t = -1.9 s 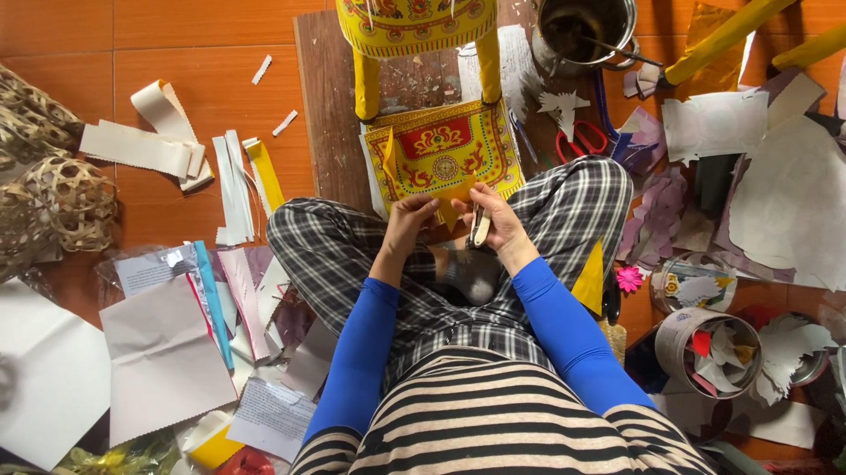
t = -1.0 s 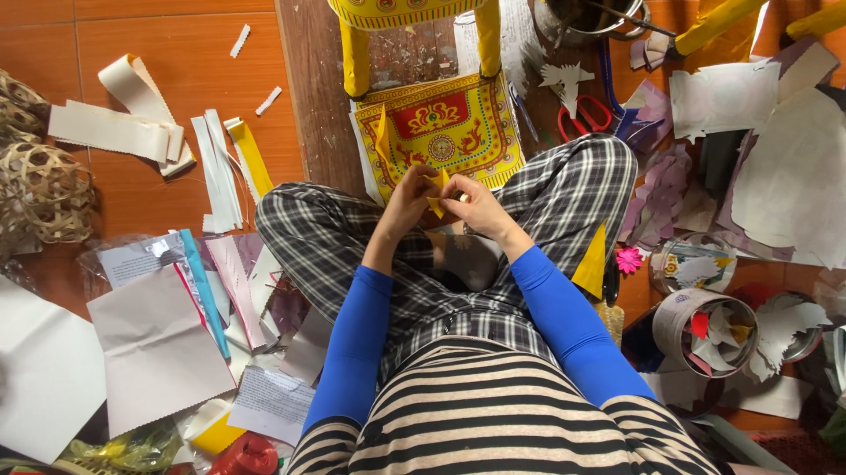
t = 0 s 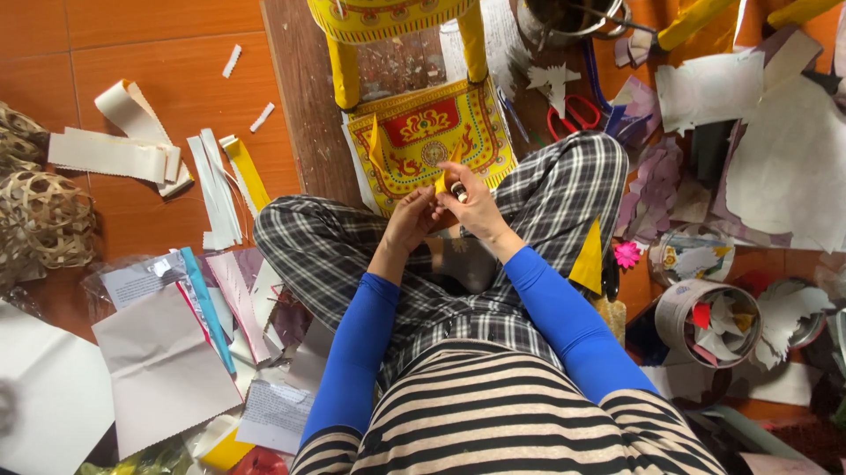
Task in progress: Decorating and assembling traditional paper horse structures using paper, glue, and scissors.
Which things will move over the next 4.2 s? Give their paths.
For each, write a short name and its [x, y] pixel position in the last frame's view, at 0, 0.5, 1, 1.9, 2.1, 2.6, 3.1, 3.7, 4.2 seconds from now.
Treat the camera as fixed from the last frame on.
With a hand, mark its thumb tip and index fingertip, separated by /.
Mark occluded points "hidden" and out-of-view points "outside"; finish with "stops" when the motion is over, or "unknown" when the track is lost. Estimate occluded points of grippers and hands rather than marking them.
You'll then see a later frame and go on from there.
folded yellow paper cone: [440, 186] [443, 166] [462, 182] [437, 172] [438, 171] [434, 170] [422, 149] [422, 153] [425, 146]
small cream stapler: [459, 193] [460, 183] [450, 197] [522, 111] [531, 113] stops
wooden glue stick: hidden hidden hidden hidden hidden hidden [569, 11] [545, 32] [550, 73]
left hand: [427, 188]/[434, 191] [422, 184]/[425, 184] [436, 190]/[437, 183] [428, 191]/[423, 185] [431, 189]/[427, 186] [427, 176]/[430, 176] [413, 156]/[428, 162] [421, 163]/[424, 156] [419, 158]/[427, 150]
right hand: [438, 196]/[437, 167] [455, 187]/[453, 174] [447, 197]/[444, 188] [512, 120]/[522, 114] [494, 124]/[490, 98] [488, 72]/[489, 75] [587, 10]/[585, 9] [553, 42]/[555, 32] [566, 89]/[556, 85]

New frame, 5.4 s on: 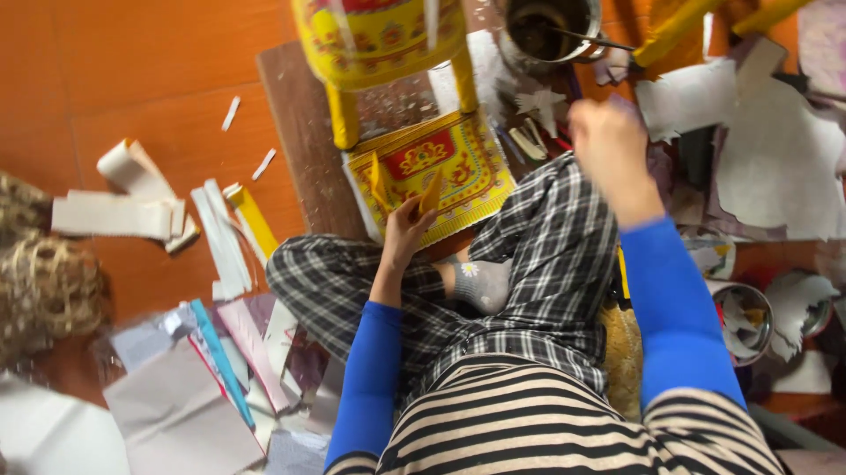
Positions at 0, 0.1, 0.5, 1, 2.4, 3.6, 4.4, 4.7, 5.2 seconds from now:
folded yellow paper cone: [430, 195] [434, 199] [435, 204] [430, 210] [416, 218] hidden [413, 214] stops
wooden glue stick: [569, 55] [571, 52] hidden hidden [548, 60] stops
gold foil piece: hidden hidden hidden hidden hidden [600, 226] [485, 225] [499, 239] [495, 232]
left hand: [435, 210]/[430, 198] [437, 215]/[430, 202] [430, 221]/[424, 215] [421, 220]/[418, 212] [404, 226]/[403, 219] [415, 215]/[422, 211] [476, 233]/[479, 217] [486, 245]/[493, 228] [490, 234]/[491, 228]
right hand: [578, 124]/[577, 127] [593, 83]/[595, 82] [588, 86]/[597, 75] [672, 227]/[666, 221] [639, 231]/[635, 237] [606, 244]/[613, 234] [504, 247]/[497, 226] [502, 241]/[507, 218] [588, 232]/[588, 226]

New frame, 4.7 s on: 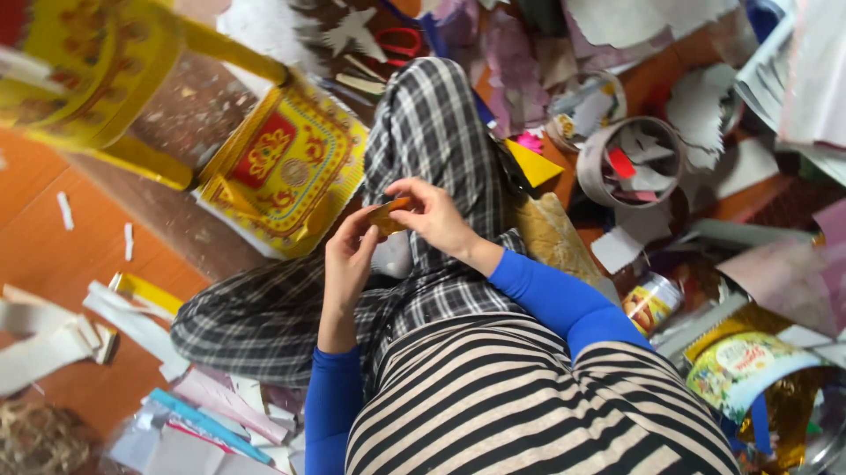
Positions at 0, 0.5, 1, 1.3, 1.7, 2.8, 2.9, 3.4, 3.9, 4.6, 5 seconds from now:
gold foil piece: [390, 215] [387, 208] [369, 208] [349, 209] [298, 219] [167, 228] [168, 225] [199, 211] [188, 208] stops
large black scissors: [513, 169] hidden hidden hidden [518, 180] [237, 231] [235, 230] [244, 221] [245, 218] [239, 228] [227, 230]
left hand: [379, 227]/[379, 206] [381, 212]/[383, 206] [363, 209]/[363, 204] [345, 209]/[346, 201] [289, 218]/[294, 209] [160, 222]/[165, 219] [161, 219]/[165, 216] [185, 206]/[190, 205] [176, 207]/[178, 207] stops
right hand: [394, 215]/[389, 189] [483, 162]/[480, 156] [522, 184]/[529, 179] [531, 179]/[532, 167] [488, 195]/[482, 158] [227, 263]/[206, 228] [223, 262]/[206, 227] [225, 247]/[224, 225] [222, 245]/[225, 223] [212, 257]/[222, 225] [196, 261]/[209, 226]

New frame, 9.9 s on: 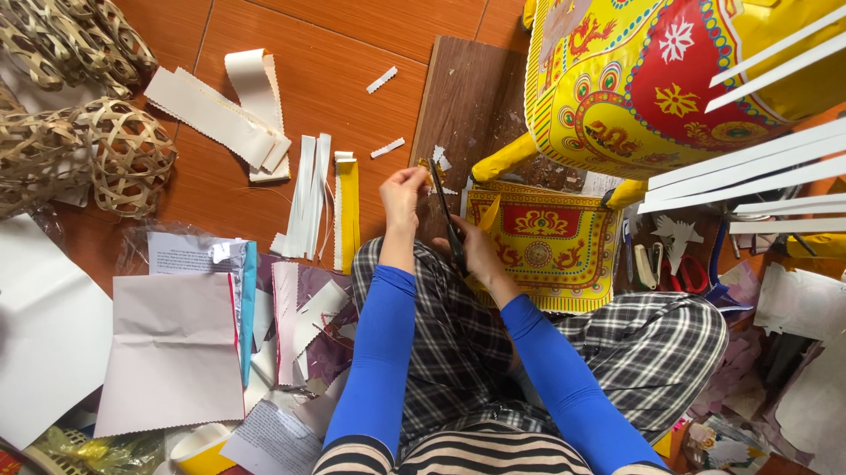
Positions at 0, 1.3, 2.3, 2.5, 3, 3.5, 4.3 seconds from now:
folded yellow paper cone: [489, 215] [489, 215] [489, 215] [489, 215] [489, 215] [489, 215] [466, 187]
gold foil piece: [423, 169] [419, 198] [348, 190] [360, 194] hidden hidden [320, 170]
large black scissors: [451, 230] [492, 236] [706, 386] [645, 439] hidden hidden hidden
left hand: [421, 167]/[421, 168] [422, 197]/[422, 197] [390, 220]/[385, 215] [406, 223]/[400, 220] [590, 364]/[592, 355] [451, 181]/[449, 174] [463, 203]/[462, 196]
right hand: [431, 239]/[439, 216] [503, 258]/[491, 221] [679, 395]/[708, 381] [637, 450]/[648, 429] [630, 394]/[634, 372] [701, 404]/[702, 400] [552, 246]/[551, 239]

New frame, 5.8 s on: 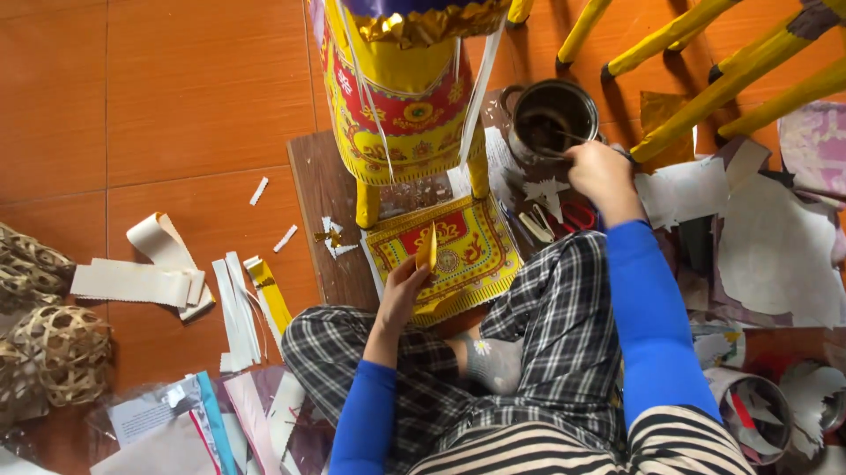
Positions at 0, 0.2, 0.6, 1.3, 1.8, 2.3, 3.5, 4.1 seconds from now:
folded yellow paper cone: [427, 248] [427, 249] [433, 247] [424, 252] [285, 241] [279, 243] [307, 236] [329, 235]
wooden glue stick: [560, 152] [560, 173] [488, 261] [569, 152] [574, 173] stops
small gold foil cutout: [328, 237] [328, 237] [328, 237] [328, 237] [328, 237] [313, 227] hidden hidden
left hand: [425, 263]/[430, 252] [426, 264]/[428, 252] [435, 263]/[430, 245] [420, 268]/[419, 254] [294, 253]/[293, 243] [287, 252]/[287, 244] [311, 244]/[316, 245] [326, 244]/[329, 245]
right hand: [580, 166]/[566, 158] [593, 202]/[577, 186] [536, 281]/[531, 269] [599, 185]/[596, 182] [451, 217]/[448, 214] [345, 237]/[329, 227] [327, 253]/[309, 238] [333, 235]/[332, 237]

